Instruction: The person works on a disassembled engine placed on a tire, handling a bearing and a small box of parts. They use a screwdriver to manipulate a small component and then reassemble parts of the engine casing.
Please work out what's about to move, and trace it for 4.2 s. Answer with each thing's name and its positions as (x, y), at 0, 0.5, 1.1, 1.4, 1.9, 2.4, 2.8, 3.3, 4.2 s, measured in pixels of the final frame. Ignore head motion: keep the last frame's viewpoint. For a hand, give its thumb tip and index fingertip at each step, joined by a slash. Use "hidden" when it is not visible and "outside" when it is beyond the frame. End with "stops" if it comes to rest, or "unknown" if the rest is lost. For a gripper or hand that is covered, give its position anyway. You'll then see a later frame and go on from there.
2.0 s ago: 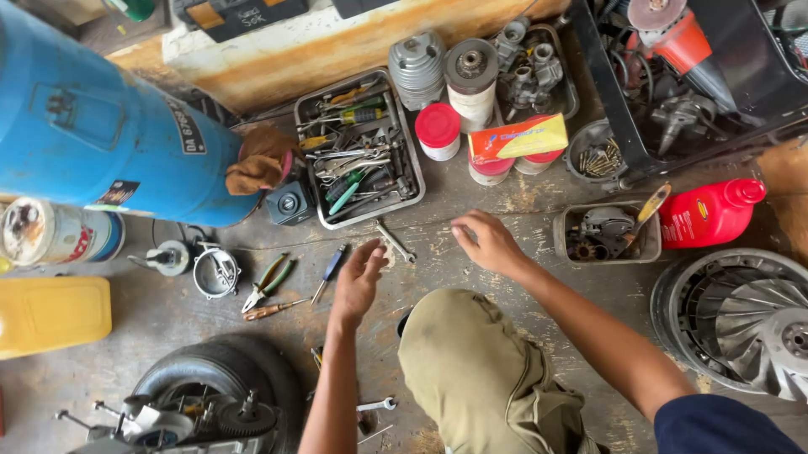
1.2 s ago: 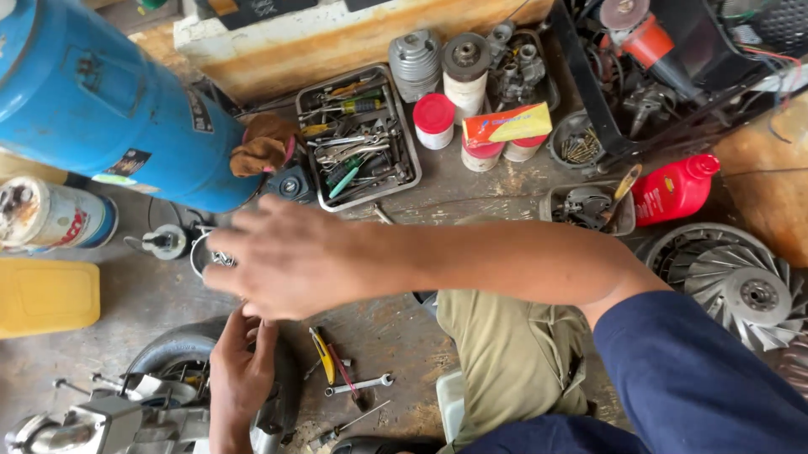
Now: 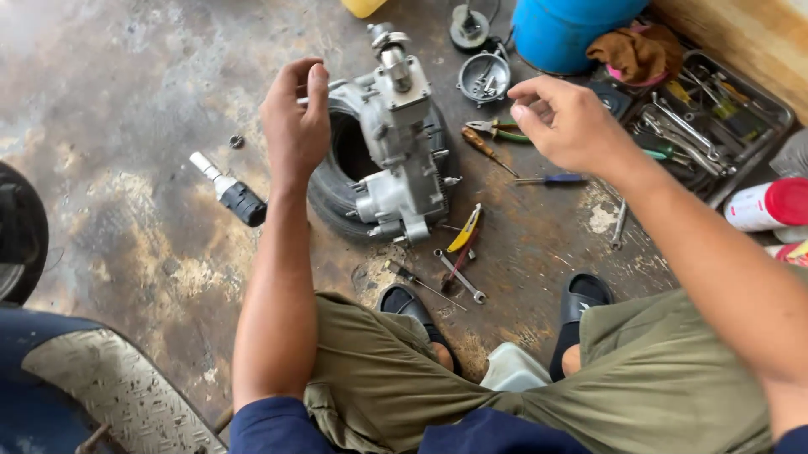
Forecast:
silver engine casing: (394, 145) (399, 147) (418, 134) (418, 130) (422, 134) (423, 137) (420, 137) (422, 135) (422, 127)
steel gear shaft: (451, 180) (451, 180) (451, 180) (451, 180) (451, 180) (451, 180) (463, 171) stops
left hand: (320, 73)/(321, 64) (415, 97)/(380, 82) (440, 104)/(395, 61) (438, 114)/(397, 70) (439, 110)/(409, 64) (438, 105)/(406, 59) (436, 107)/(407, 63) (432, 107)/(402, 67) (372, 172)/(369, 171)
right hand: (520, 115)/(514, 99) (438, 134)/(454, 103) (453, 117)/(447, 112) (453, 115)/(449, 112) (455, 119)/(452, 115) (481, 147)/(477, 158) (471, 165)/(475, 175) (473, 165)/(478, 184) (473, 164)/(472, 169)

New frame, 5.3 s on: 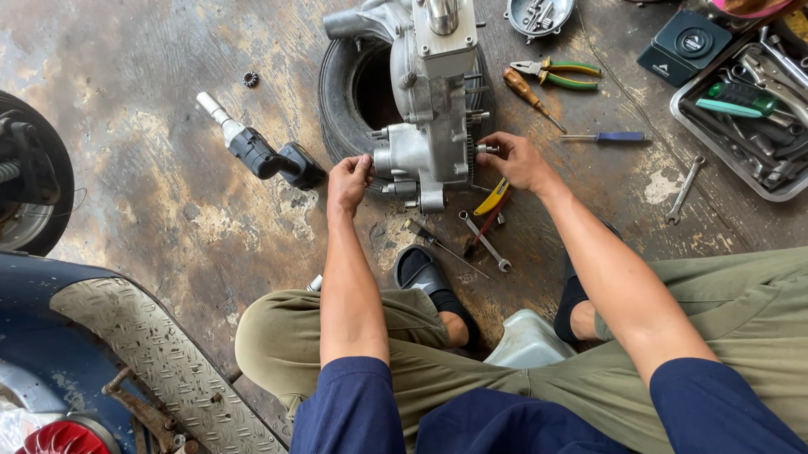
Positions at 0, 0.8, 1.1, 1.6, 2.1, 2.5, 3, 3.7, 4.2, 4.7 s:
right hand: (478, 160)/(479, 148) (481, 150)/(480, 155) (481, 156)/(479, 150) (479, 153)/(480, 148) (480, 147)/(481, 158) (478, 162)/(477, 145) (488, 154)/(489, 157) (491, 152)/(495, 168) (491, 146)/(499, 169) (485, 159)/(482, 140)

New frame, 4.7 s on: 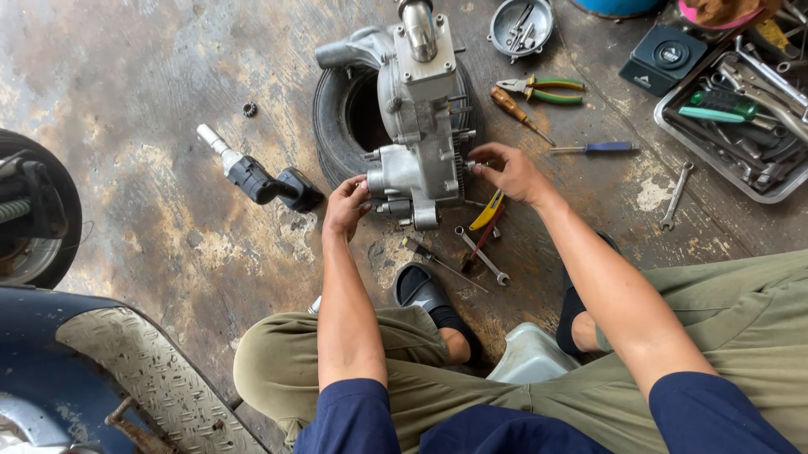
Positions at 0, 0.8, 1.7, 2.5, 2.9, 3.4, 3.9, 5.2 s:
left hand: (366, 185)/(366, 178) (365, 184)/(367, 180) (361, 179)/(367, 186) (362, 178)/(368, 189) (361, 176)/(368, 192) (361, 178)/(368, 189) (361, 177)/(369, 190) (350, 170)/(363, 183)
right hand: (476, 173)/(472, 155) (489, 172)/(487, 167) (494, 168)/(491, 159) (494, 146)/(484, 159) (479, 158)/(483, 178) (481, 164)/(480, 170) (465, 175)/(465, 165) (495, 160)/(493, 164)

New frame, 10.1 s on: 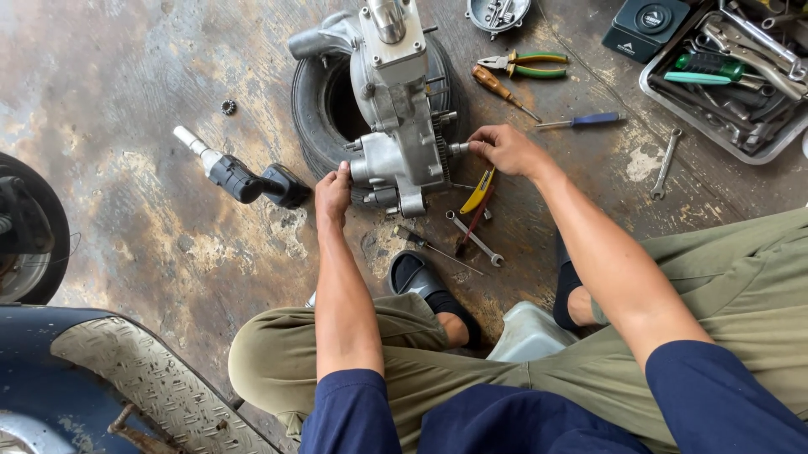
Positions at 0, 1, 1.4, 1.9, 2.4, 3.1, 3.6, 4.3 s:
silver engine casing: (399, 107) (399, 109) (403, 110) (402, 110) (401, 109) (401, 111) (398, 111) (399, 128)
steel gear shaft: (460, 149) (459, 152) (465, 151) (458, 150) (457, 151) (458, 153) (456, 154) (461, 168)
left hand: (344, 163)/(351, 183) (344, 162)/(354, 188) (344, 165)/(355, 187) (348, 170)/(355, 185) (347, 169)/(353, 185) (347, 171)/(354, 189) (338, 161)/(347, 176) (448, 128)/(419, 103)
right hand: (472, 145)/(472, 151) (463, 141)/(474, 164) (472, 135)/(475, 151) (464, 144)/(466, 155) (467, 144)/(471, 157) (468, 139)/(480, 164) (463, 140)/(478, 168) (558, 95)/(575, 78)

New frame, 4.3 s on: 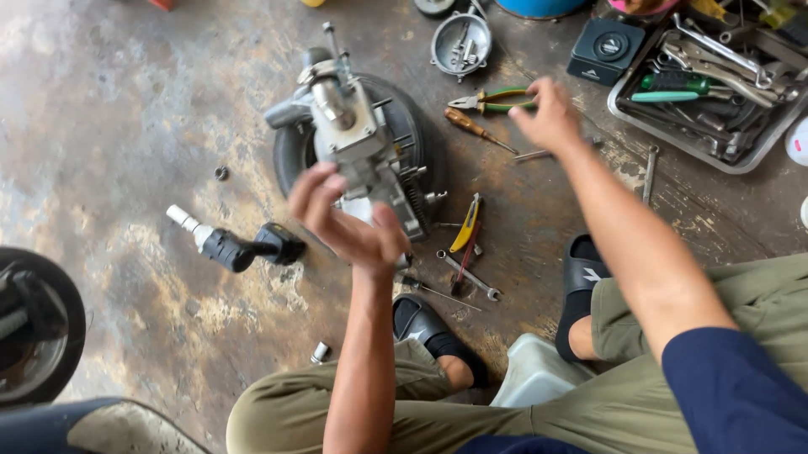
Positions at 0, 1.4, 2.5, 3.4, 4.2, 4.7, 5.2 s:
small dark box with logo: (605, 53) (551, 157) (518, 240) (490, 265) stops
black ring-shaped bearing seal: (611, 47) (565, 155) (584, 251) (555, 253) (556, 259) (553, 262) (528, 251)
left hand: (377, 192)/(341, 179) (553, 200)/(506, 131) (510, 263)/(490, 223) (541, 266)/(542, 243) (530, 271)/(535, 245) (531, 274)/(535, 251) (520, 244)/(523, 251)
right hand: (518, 109)/(533, 90) (571, 175)/(554, 118) (570, 255)/(566, 211) (554, 279)/(566, 208) (543, 299)/(571, 213) (542, 302)/(572, 218) (563, 246)/(565, 257)

